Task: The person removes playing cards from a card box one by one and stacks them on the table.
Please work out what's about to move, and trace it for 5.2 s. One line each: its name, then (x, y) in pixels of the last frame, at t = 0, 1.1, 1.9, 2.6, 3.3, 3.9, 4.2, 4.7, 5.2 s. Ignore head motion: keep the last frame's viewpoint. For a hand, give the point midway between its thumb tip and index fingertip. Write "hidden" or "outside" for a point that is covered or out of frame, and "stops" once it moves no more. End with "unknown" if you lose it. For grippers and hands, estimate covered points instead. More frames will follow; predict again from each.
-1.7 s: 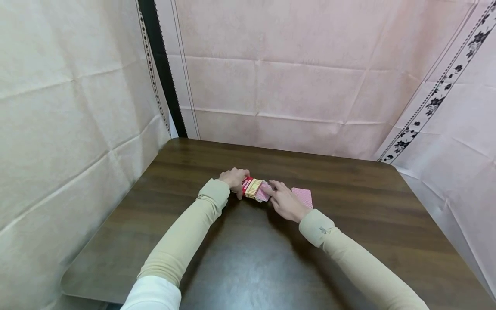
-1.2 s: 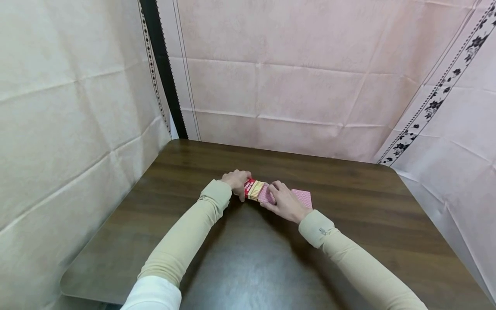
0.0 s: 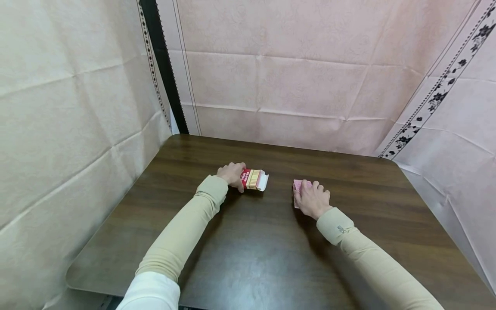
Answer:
pink-backed playing card: hidden hidden hidden (268, 188) (299, 186) (299, 191) (304, 192) stops
right hand: (299, 189) (275, 185) (264, 193) (267, 193) (296, 184) (296, 191) (295, 191) (275, 186) (267, 192)

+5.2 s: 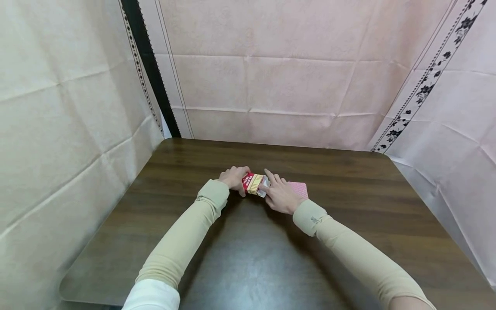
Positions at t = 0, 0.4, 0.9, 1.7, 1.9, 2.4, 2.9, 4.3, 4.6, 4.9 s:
pink-backed playing card: hidden (257, 188) (261, 190) (293, 186) (295, 188) (294, 189) (294, 190) (294, 190) (294, 190) hidden
left hand: (246, 185) (241, 183) (241, 183) (237, 180) (237, 180) (237, 181) (238, 180) stops
right hand: (261, 192) (256, 189) (259, 190) (293, 188) (293, 190) (290, 190) (284, 179) (259, 188) (257, 190) (269, 191)

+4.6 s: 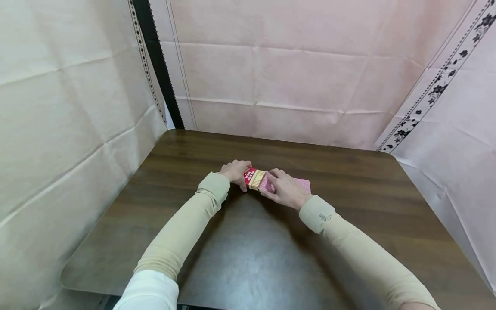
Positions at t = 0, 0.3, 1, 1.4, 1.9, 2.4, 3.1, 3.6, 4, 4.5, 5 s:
pink-backed playing card: (266, 183) (270, 185) (300, 188) (298, 190) (300, 189) (300, 189) (300, 189) hidden hidden hidden hidden
pink-backed playing card: hidden hidden hidden hidden hidden hidden (266, 184) (294, 185) (296, 190) (299, 189) (299, 189)
right hand: (262, 186) (273, 187) (298, 186) (295, 190) (289, 184) (265, 188) (265, 189) (294, 184) (294, 190) (291, 187) (265, 188)

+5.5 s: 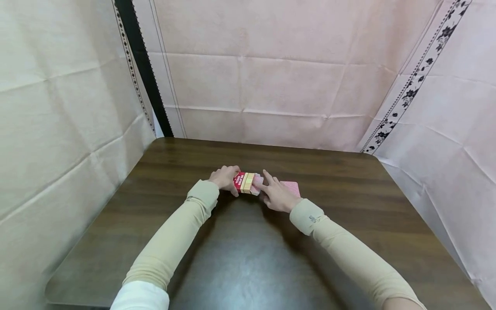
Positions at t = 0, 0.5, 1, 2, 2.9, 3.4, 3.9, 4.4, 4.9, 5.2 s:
pink-backed playing card: (257, 183) (258, 188) (271, 182) (286, 186) (291, 186) (294, 186) (294, 186) (294, 186) hidden hidden
pink-backed playing card: hidden hidden hidden hidden hidden hidden (261, 181) (264, 182) (288, 182) (288, 183)
right hand: (256, 190) (252, 190) (270, 184) (283, 189) (260, 183) (258, 191) (255, 190) (263, 187) (284, 183) (285, 186)

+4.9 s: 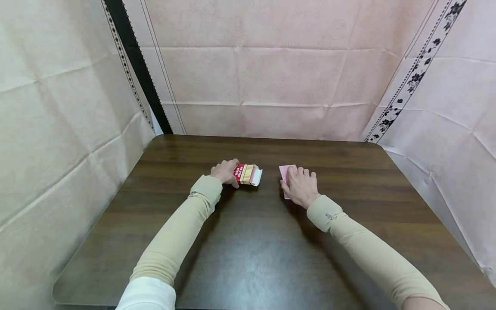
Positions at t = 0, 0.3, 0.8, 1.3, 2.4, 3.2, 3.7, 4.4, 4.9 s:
pink-backed playing card: hidden hidden hidden hidden (256, 180) (283, 182) (289, 181) stops
right hand: (285, 177) (287, 181) (281, 179) (255, 181) (260, 183) (285, 183) (284, 180) (247, 187) (249, 185)

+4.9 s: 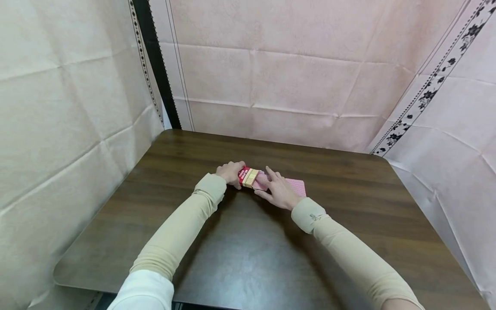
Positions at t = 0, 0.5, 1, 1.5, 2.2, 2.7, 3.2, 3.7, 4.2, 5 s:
red and yellow card box: (248, 177) (247, 176) (241, 175) (240, 175) (241, 175) (241, 175) (244, 177) (240, 176) (241, 177) (239, 173)
pink-backed playing card: (260, 182) (263, 182) (289, 185) (291, 187) (294, 187) (294, 187) (294, 187) (294, 187) (294, 187) hidden
pink-backed playing card: hidden hidden hidden hidden hidden hidden hidden (253, 179) (254, 180) (290, 181)
left hand: (241, 178) (239, 178) (233, 174) (232, 175) (232, 175) (233, 176) (237, 177) (233, 177) stops
right hand: (254, 186) (263, 186) (288, 183) (289, 188) (287, 182) (255, 178) (252, 184) (252, 182) (250, 183) (289, 181)

